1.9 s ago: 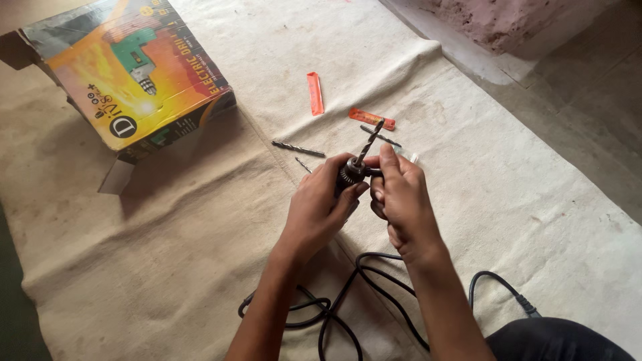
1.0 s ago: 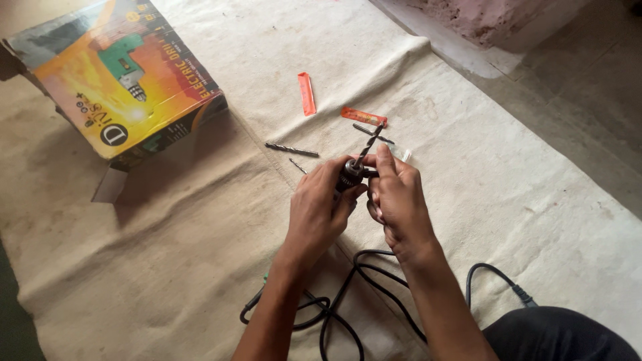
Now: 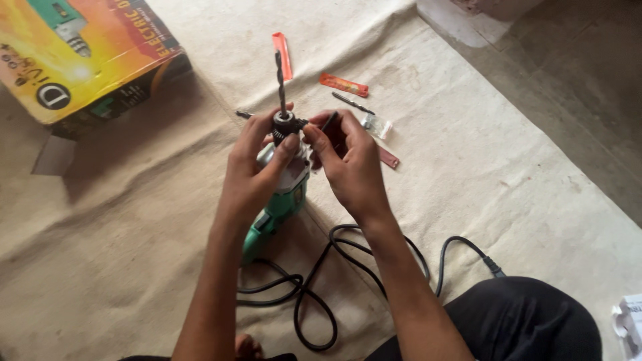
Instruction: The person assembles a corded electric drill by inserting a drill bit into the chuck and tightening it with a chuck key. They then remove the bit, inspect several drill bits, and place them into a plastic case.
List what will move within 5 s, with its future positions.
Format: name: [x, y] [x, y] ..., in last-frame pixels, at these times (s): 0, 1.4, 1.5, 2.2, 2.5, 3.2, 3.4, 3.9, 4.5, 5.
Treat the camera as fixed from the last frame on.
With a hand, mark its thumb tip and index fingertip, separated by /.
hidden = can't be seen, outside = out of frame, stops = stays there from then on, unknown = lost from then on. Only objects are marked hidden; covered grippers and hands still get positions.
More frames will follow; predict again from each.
green corded electric drill: [286, 196] [286, 193] [284, 192] [282, 190] [284, 191] [287, 191] [288, 194] [294, 195] [290, 198] [308, 189]
T-shaped chuck key: [317, 127] [312, 137] [309, 135] [317, 126] [321, 128] [312, 129] [308, 125] [313, 129] [313, 126] [331, 140]
dark twist drill bit: [281, 84] [282, 82] [285, 83] [292, 85] [293, 87] [284, 83] [284, 82] [292, 87] [301, 86] [333, 106]
left hand: [296, 139]/[290, 108] [282, 135]/[288, 102] [278, 130]/[289, 104] [286, 132]/[294, 117] [291, 135]/[296, 120] [284, 130]/[291, 114] [287, 129]/[293, 115] [292, 132]/[298, 119] [297, 132]/[300, 118] [325, 147]/[316, 133]
right hand: [308, 130]/[309, 127] [298, 142]/[301, 130] [297, 140]/[303, 134] [309, 132]/[314, 129] [315, 128]/[314, 135] [287, 163]/[314, 85] [301, 148]/[304, 99] [313, 137]/[314, 107] [312, 126]/[320, 122] [339, 120]/[339, 146]

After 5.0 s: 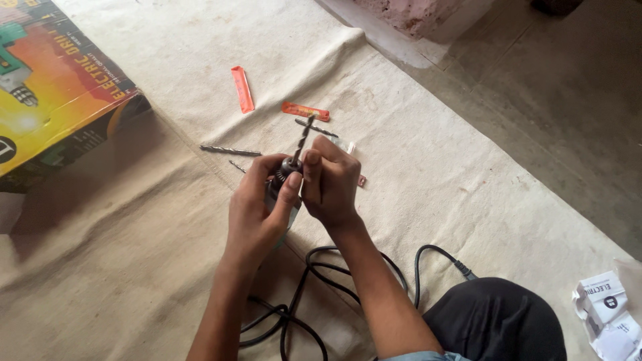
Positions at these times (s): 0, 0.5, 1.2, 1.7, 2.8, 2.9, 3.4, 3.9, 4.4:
green corded electric drill: [284, 219] [275, 227] [278, 228] [270, 229] [264, 229] [265, 226] [269, 229] stops
T-shaped chuck key: [303, 170] [287, 167] [285, 167] [283, 166] [272, 162] [271, 161] [270, 159] [281, 164] [277, 162]
dark twist drill bit: [303, 138] [272, 131] [271, 131] [247, 124] [233, 118] [229, 117] [237, 120] [244, 122] [245, 121]
left hand: [298, 177]/[288, 164] [277, 169]/[271, 162] [279, 167]/[273, 160] [264, 166]/[260, 152] [261, 164]/[248, 148] [259, 163]/[250, 149] [263, 164]/[252, 148] [268, 165]/[257, 153] [268, 163]/[258, 148]
right hand: [310, 152]/[310, 174] [298, 137]/[301, 175] [281, 135]/[289, 182] [271, 174]/[278, 153] [288, 157]/[295, 117] [272, 179]/[270, 131] [274, 150]/[276, 180] [299, 157]/[292, 119] [271, 170]/[294, 170]

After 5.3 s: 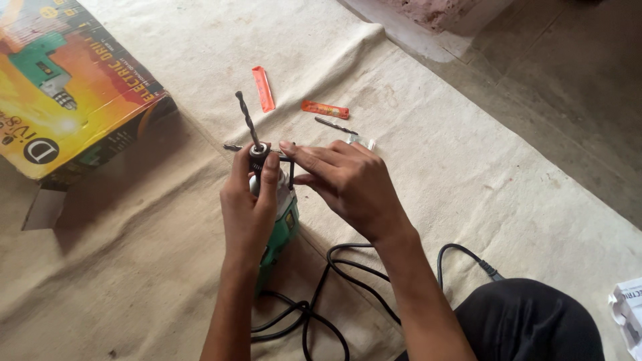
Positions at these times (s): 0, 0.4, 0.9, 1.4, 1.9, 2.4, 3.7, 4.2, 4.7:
T-shaped chuck key: [286, 159] [273, 158] [272, 160] [271, 158] [285, 162] stops
dark twist drill bit: [248, 118] [233, 115] [235, 116] [232, 116] [256, 120] [241, 117] [261, 121] [269, 122] [275, 121]
left hand: [274, 155]/[266, 144] [260, 157]/[257, 144] [261, 159]/[260, 143] [260, 158]/[259, 150] [268, 161]/[271, 149] [243, 159]/[263, 146] [261, 162]/[269, 143] [287, 178]/[269, 152] [286, 181]/[275, 150]
right hand: [295, 183]/[283, 147] [280, 177]/[270, 147] [279, 178]/[271, 148] [284, 183]/[266, 142] [293, 152]/[287, 192] [273, 171]/[290, 176] [308, 165]/[290, 152] [289, 160]/[291, 147] [297, 168]/[280, 155]

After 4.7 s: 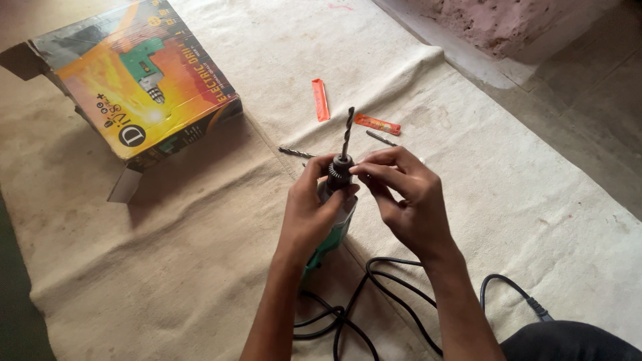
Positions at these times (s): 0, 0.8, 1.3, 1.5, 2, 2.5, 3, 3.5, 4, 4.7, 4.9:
T-shaped chuck key: [356, 171] [360, 168] [361, 173] [360, 170] [377, 181] [364, 168] [353, 166] [359, 170] [355, 171] [355, 172] [350, 168]
dark twist drill bit: [347, 132] [336, 132] [346, 138] [346, 136] [364, 141] [335, 125] [327, 126] [335, 133] [327, 133] [324, 132] [318, 129]
left hand: [350, 190]/[343, 159] [360, 185]/[331, 166] [363, 196]/[326, 158] [361, 195]/[322, 161] [370, 200]/[331, 168] [357, 190]/[318, 163] [356, 190]/[319, 165] [357, 197]/[318, 165] [355, 196]/[313, 164] [351, 195]/[311, 164] [347, 191]/[306, 162]
right hand: [366, 179]/[354, 165] [385, 162]/[376, 143] [363, 176]/[364, 168] [367, 179]/[358, 159] [377, 157]/[379, 183] [379, 178]/[370, 151] [359, 167]/[367, 167] [387, 157]/[375, 192] [368, 176]/[360, 165] [367, 179]/[367, 171] [376, 173]/[356, 160]

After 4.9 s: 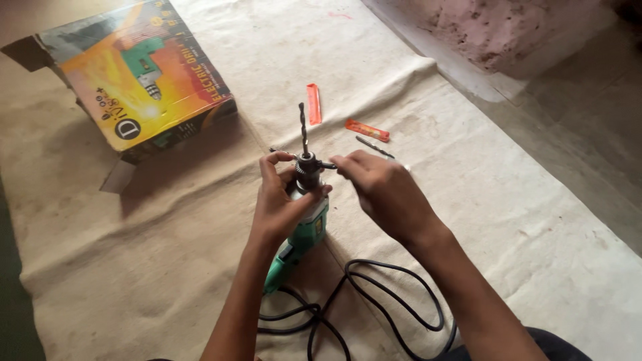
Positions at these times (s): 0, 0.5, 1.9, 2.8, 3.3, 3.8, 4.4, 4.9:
green corded electric drill: [308, 225] [311, 225] [308, 227] [309, 227] [314, 227] [319, 230] [324, 225] [314, 228]
T-shaped chuck key: [328, 165] [338, 167] [335, 171] [335, 171] [339, 168] [358, 176] [357, 173] [341, 169]
dark twist drill bit: [303, 128] [312, 130] [312, 131] [308, 129] [312, 127] [331, 138] [411, 143] [335, 154]
left hand: [329, 189]/[291, 160] [332, 191]/[298, 159] [329, 190]/[300, 161] [330, 190]/[301, 164] [335, 189]/[307, 164] [345, 197]/[316, 166] [345, 192]/[320, 167] [334, 190]/[305, 164]
right hand: [352, 171]/[334, 158] [333, 170]/[344, 172] [337, 171]/[332, 187] [337, 173]/[338, 174] [374, 143]/[347, 196] [327, 173]/[346, 138] [408, 128]/[401, 130] [384, 133]/[357, 181]

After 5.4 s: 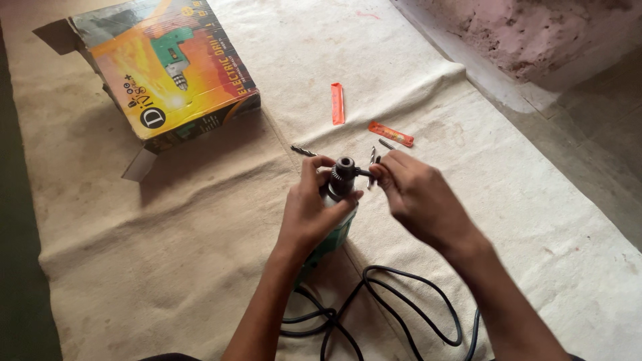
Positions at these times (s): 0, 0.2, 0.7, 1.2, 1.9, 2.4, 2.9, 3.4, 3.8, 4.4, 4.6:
left hand: [361, 194]/[335, 167] [361, 194]/[333, 164] [359, 194]/[329, 163] [353, 197]/[331, 165] [348, 194]/[325, 161] [346, 203]/[329, 164] [345, 200]/[325, 160] [340, 201]/[322, 158] [348, 207]/[331, 163] stops
right hand: [370, 169]/[374, 180] [379, 163]/[376, 196] [372, 189]/[372, 171] [364, 175]/[365, 200] [362, 187]/[366, 167] [370, 166]/[363, 200] [369, 187]/[372, 166] [384, 160]/[390, 180] [359, 183]/[377, 187] [385, 164]/[388, 144] [365, 187]/[364, 173]

